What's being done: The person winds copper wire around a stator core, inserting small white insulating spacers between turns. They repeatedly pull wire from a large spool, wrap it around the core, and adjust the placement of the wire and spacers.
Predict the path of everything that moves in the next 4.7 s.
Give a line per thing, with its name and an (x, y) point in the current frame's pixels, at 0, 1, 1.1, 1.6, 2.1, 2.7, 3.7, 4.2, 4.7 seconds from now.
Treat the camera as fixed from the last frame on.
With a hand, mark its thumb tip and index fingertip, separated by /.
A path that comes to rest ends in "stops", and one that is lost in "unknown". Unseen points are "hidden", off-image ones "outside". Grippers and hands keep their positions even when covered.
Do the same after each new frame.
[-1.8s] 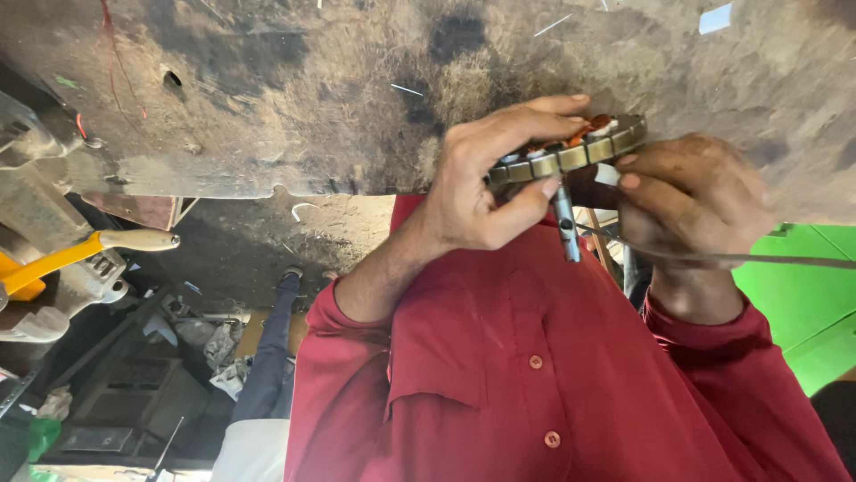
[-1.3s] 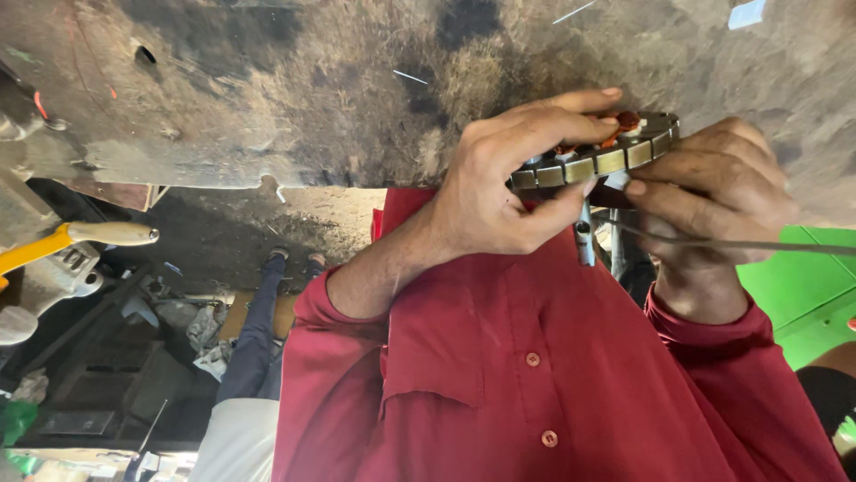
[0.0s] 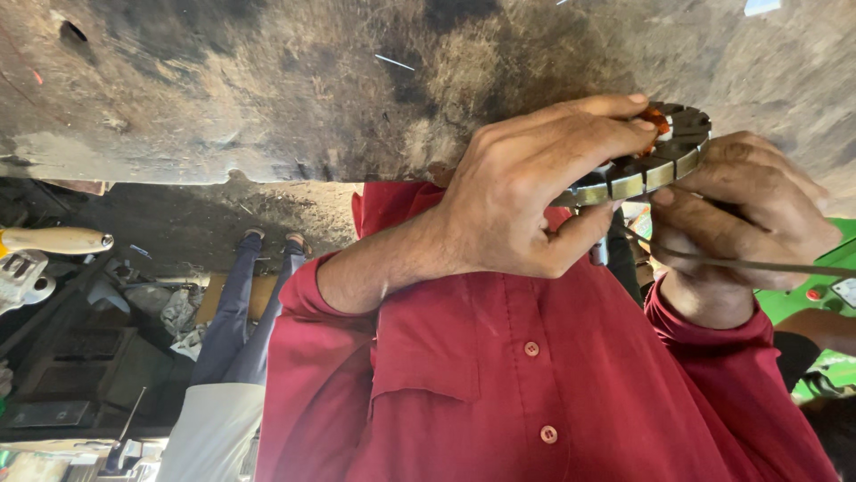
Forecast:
round stator core with copper windings and shaft: (629, 158) (624, 171) (619, 171) (621, 164) (609, 197) (544, 196) (526, 344) stops
left hand: (600, 194)/(640, 135) (604, 225)/(653, 166) (603, 220)/(652, 168) (597, 214)/(653, 165) (512, 170)/(561, 76) (468, 9)/outside unknown
right hand: (641, 187)/(653, 194) (666, 217)/(759, 195) (662, 218)/(756, 193) (653, 225)/(755, 201) (600, 215)/(779, 98) (563, 183)/(574, 138) outside unknown

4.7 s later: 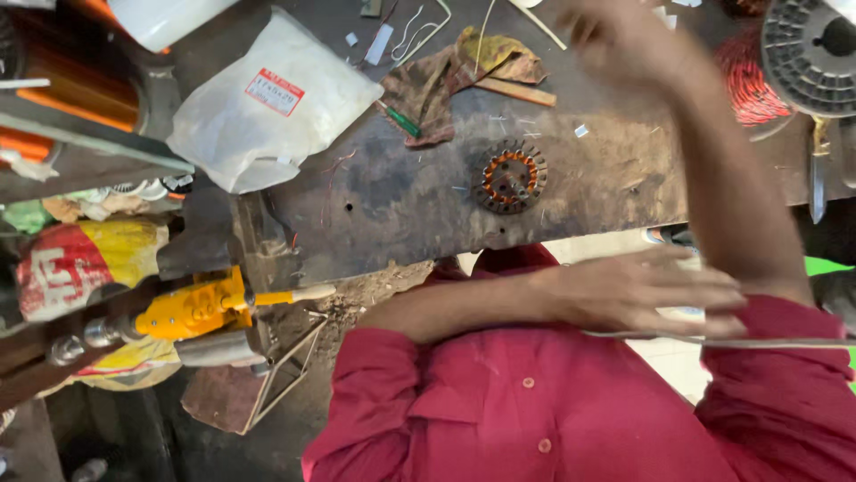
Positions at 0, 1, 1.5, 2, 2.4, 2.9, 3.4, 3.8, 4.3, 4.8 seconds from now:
round stator core with copper windings and shaft: (510, 177) (537, 212) (549, 189) (546, 192) (550, 196) (551, 195) (530, 204) (522, 202) (514, 196) (519, 192)
bunch of white insulating spacers: outside outside outside outside outside outside (689, 223) (597, 175) stops
small white insulating spacer: hidden hidden hidden hidden hidden hidden hidden hidden (586, 217) (542, 191)
left hand: (670, 331)/(719, 326) (543, 207)/(532, 182) (570, 179)/(561, 149) (566, 183)/(560, 154) (568, 186)/(564, 158) (569, 186)/(564, 159) (543, 199)/(532, 180) (531, 197)/(523, 179) (520, 192)/(510, 178) (526, 191)/(516, 175)

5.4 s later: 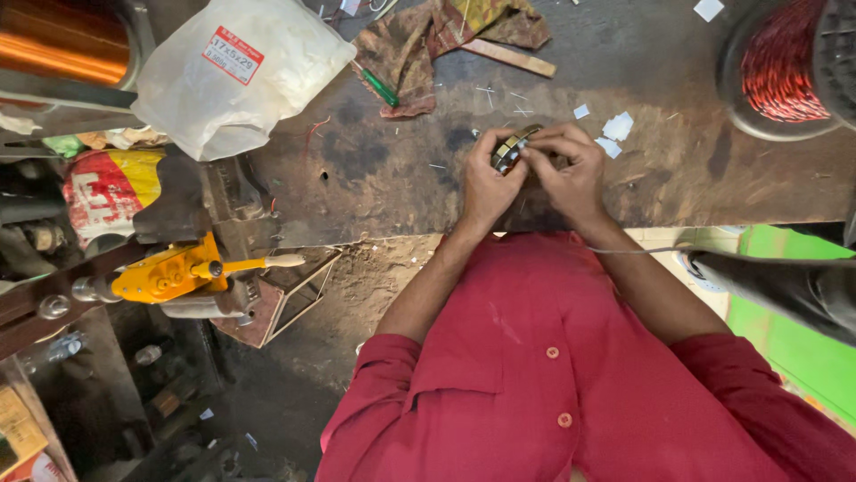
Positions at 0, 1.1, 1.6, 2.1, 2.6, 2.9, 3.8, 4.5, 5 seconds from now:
round stator core with copper windings and shaft: (515, 149) (531, 158) (531, 156) (526, 155) (526, 157) (532, 166) (531, 162) (539, 154) (539, 158)
small white insulating spacer: hidden (597, 197) (551, 148) (535, 148) hidden hidden hidden hidden hidden
small white insulating spacer: hidden hidden hidden hidden hidden (620, 151) (600, 229) (552, 146) hidden
left hand: (523, 148)/(514, 134) (533, 142)/(523, 136) (541, 158)/(528, 138) (534, 159)/(523, 138) (530, 161)/(522, 141) (530, 155)/(521, 148) (530, 149)/(520, 141) (549, 156)/(538, 136) (547, 160)/(539, 145)
right hand: (535, 150)/(536, 142) (601, 206)/(602, 193) (557, 159)/(558, 152) (541, 156)/(542, 151) (532, 159)/(535, 153) (622, 164)/(623, 149) (605, 241)/(597, 230) (554, 155)/(554, 151) (550, 158)/(554, 151)

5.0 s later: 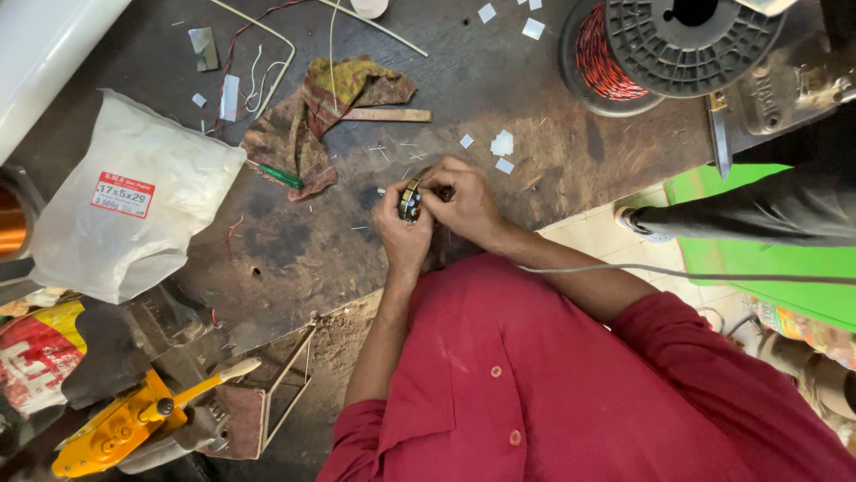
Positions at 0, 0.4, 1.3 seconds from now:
right hand: (425, 193)/(426, 186) (613, 63)/(641, 18) (607, 63)/(657, 0)

